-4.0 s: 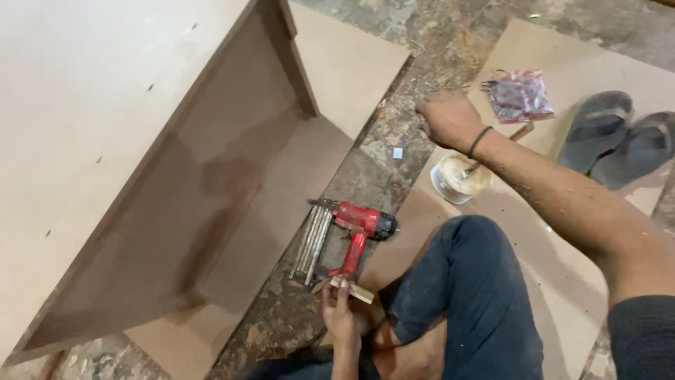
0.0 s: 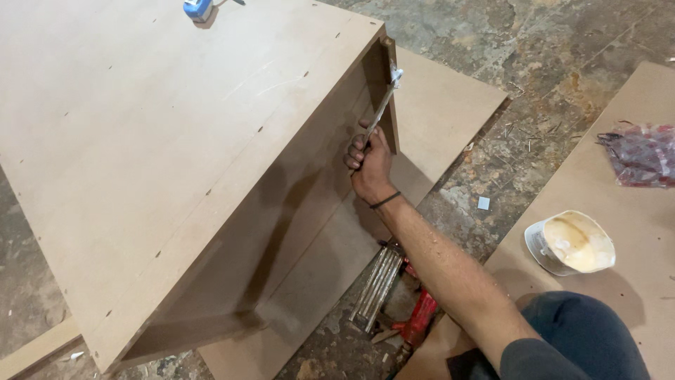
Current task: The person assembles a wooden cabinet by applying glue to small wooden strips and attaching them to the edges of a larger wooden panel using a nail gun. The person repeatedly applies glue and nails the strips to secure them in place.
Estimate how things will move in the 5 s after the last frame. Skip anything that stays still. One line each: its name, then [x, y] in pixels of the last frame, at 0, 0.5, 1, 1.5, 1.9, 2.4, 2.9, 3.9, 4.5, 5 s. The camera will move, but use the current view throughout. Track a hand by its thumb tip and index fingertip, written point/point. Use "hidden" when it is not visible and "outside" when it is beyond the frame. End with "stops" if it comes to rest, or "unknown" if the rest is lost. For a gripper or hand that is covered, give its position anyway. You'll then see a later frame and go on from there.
long glue spreading stick: [376, 121] [371, 106] [599, 228] [620, 240] [620, 240] [620, 240] [620, 240] [620, 240] [645, 236] [650, 217]
small wooden strip: hidden hidden outside [388, 363] outside outside [420, 359] [430, 344] [398, 369] [412, 361]
right hand: [371, 132]/[361, 124] [366, 129]/[351, 123] [615, 234]/[612, 232] [516, 253]/[513, 243] [493, 269]/[494, 261] [480, 242]/[485, 233] [437, 364]/[423, 351] [449, 344]/[453, 331] [560, 244]/[567, 225] outside

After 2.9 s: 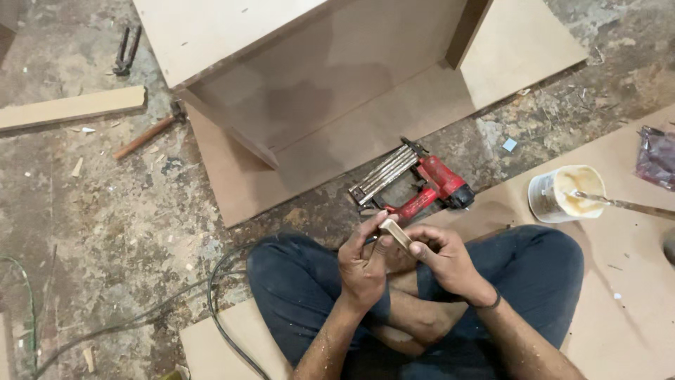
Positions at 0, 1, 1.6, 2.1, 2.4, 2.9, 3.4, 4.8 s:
long glue spreading stick: [624, 205] [624, 205] [637, 205] [638, 211] [539, 254] [436, 244] [426, 271] [420, 275]
small wooden strip: [399, 234] [407, 234] [370, 246] [382, 247] [398, 251] [401, 257] stops
left hand: [388, 236]/[382, 214] [403, 243]/[393, 224] [363, 233]/[366, 216] [370, 233]/[385, 227] [389, 235]/[402, 229] [391, 240]/[402, 234] [391, 240]/[401, 232] [394, 242]/[403, 238]
right hand: [409, 245]/[400, 234] [421, 243]/[429, 233] [554, 202]/[569, 188] [658, 223]/[666, 228] [568, 281]/[572, 274] [475, 275]/[481, 268] [474, 307]/[476, 300] [479, 317]/[478, 310]

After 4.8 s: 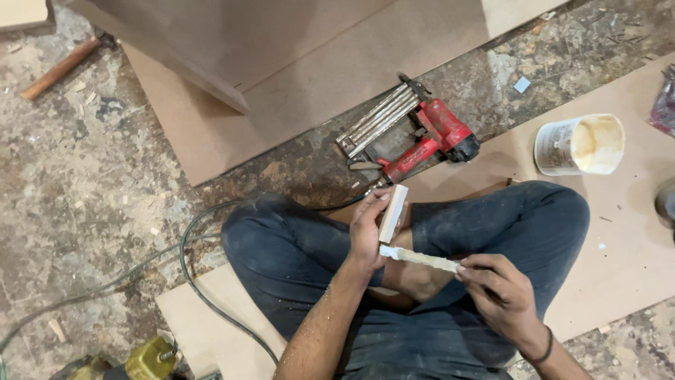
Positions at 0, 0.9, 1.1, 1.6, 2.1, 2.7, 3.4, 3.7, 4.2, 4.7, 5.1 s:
red pneumatic nail gun: [415, 131] [415, 131] [415, 131] [415, 131] [415, 131] [403, 135] [375, 157] [368, 160] [364, 157] [361, 158] [395, 136]
long glue spreading stick: [435, 262] [661, 107] stops
small wooden strip: [393, 213] [378, 192] [384, 189] [402, 185] [419, 176] [414, 132] outside outside stops
white plastic glue tub: [579, 146] [579, 146] [573, 147] [608, 126] stops
left hand: [385, 197]/[394, 192] [370, 187]/[362, 171] [376, 185]/[367, 168] [395, 187]/[380, 171] [419, 183]/[403, 166] [396, 137]/[410, 117] outside outside outside outside outside
right hand: [470, 273]/[471, 267] [560, 174]/[590, 181] [533, 164]/[562, 156] [571, 178]/[575, 179] [419, 191]/[432, 176] [410, 141]/[410, 142] [377, 155]/[379, 154] [362, 163]/[361, 161] [359, 156]/[356, 153] [353, 157]/[348, 155] [395, 138]/[392, 136]

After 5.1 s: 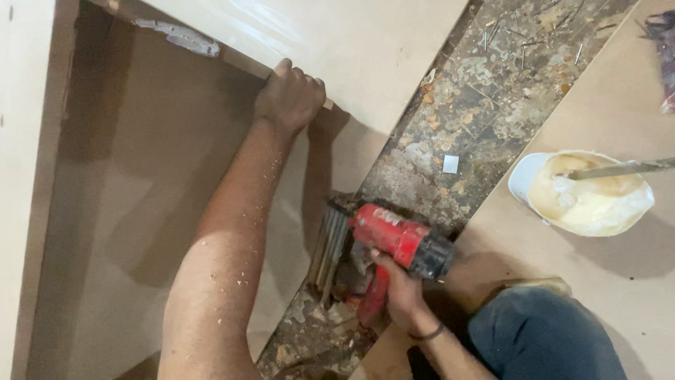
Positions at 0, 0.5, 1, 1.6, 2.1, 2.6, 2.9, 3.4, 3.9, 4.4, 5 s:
red pneumatic nail gun: [374, 251] [372, 155] [373, 159] [370, 159] [367, 159] [379, 159] [366, 160] [365, 153] [367, 155] [367, 151] [380, 151]
left hand: [304, 98]/[299, 94] [309, 90]/[304, 90] [302, 99]/[297, 91] [297, 102]/[291, 90] [295, 103]/[293, 88] [303, 96]/[300, 87] [306, 94]/[302, 88] [304, 95]/[301, 87] [303, 99]/[303, 83] [306, 93]/[303, 92] [104, 112]/[56, 30]
right hand: [377, 252]/[376, 246] [381, 144]/[370, 139] [384, 151]/[373, 144] [386, 152]/[375, 147] [371, 156]/[368, 150] [381, 153]/[376, 147] [371, 161]/[366, 155] [367, 160]/[363, 155] [370, 159]/[366, 154] [364, 154]/[361, 153] [386, 152]/[380, 153]

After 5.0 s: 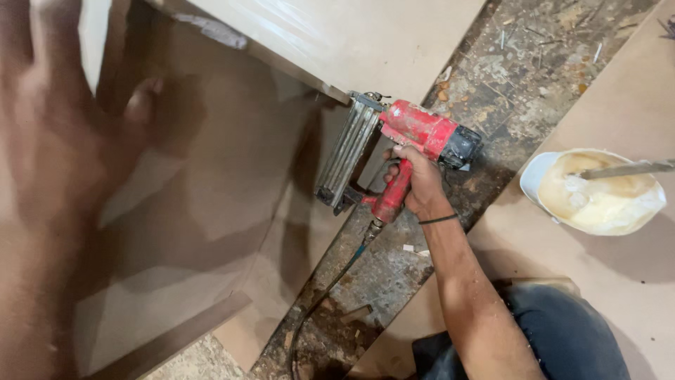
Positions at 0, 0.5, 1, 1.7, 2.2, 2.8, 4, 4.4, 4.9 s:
red pneumatic nail gun: [394, 148] [387, 147] [394, 151] [382, 151] [390, 150] [385, 150] [388, 212] [392, 232] [386, 257]
left hand: [141, 98]/[105, 23] [114, 97]/[79, 29] [114, 92]/[86, 17] [119, 98]/[85, 43] [108, 99]/[83, 29] [120, 98]/[70, 23] [394, 292]/[374, 258] [385, 278]/[374, 262] [361, 250]/[353, 234]
right hand: [400, 149]/[394, 150] [393, 152]/[388, 148] [401, 145]/[396, 142] [387, 149]/[381, 149] [398, 144]/[393, 139] [393, 148]/[385, 146] [388, 193]/[379, 179] [389, 229]/[392, 222] [346, 244]/[347, 228]

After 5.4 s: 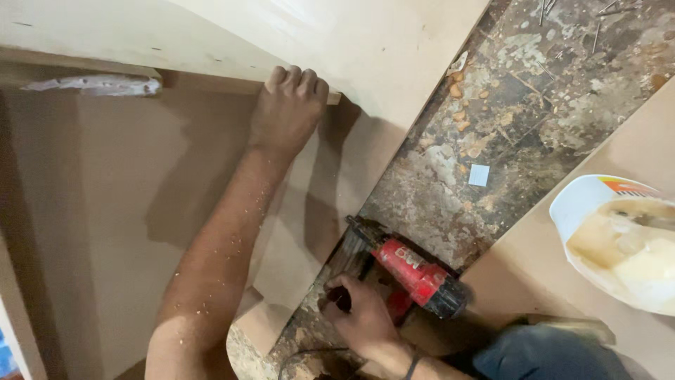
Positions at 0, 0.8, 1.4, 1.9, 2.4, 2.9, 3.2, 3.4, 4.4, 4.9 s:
long glue spreading stick: [652, 221] [652, 221] [652, 221] [652, 221] [652, 221] [652, 221] [652, 221] outside outside outside
small wooden strip: [570, 326] [570, 326] [570, 326] [570, 326] [503, 322] [453, 318] [427, 317] [396, 356] [412, 356] [411, 332]
left hand: [308, 99]/[316, 78] [323, 92]/[324, 83] [329, 79]/[325, 66] [511, 255]/[508, 227] [532, 223]/[541, 214] [509, 236]/[511, 226] [440, 268]/[437, 255] [424, 292]/[420, 277] [447, 294]/[446, 263] [439, 278]/[439, 252]
right hand: [328, 304]/[329, 288] [320, 303]/[329, 286] [329, 292]/[332, 274] [355, 345]/[347, 327] [409, 366]/[398, 348] [468, 342]/[467, 324] [586, 304]/[607, 286] outside outside outside

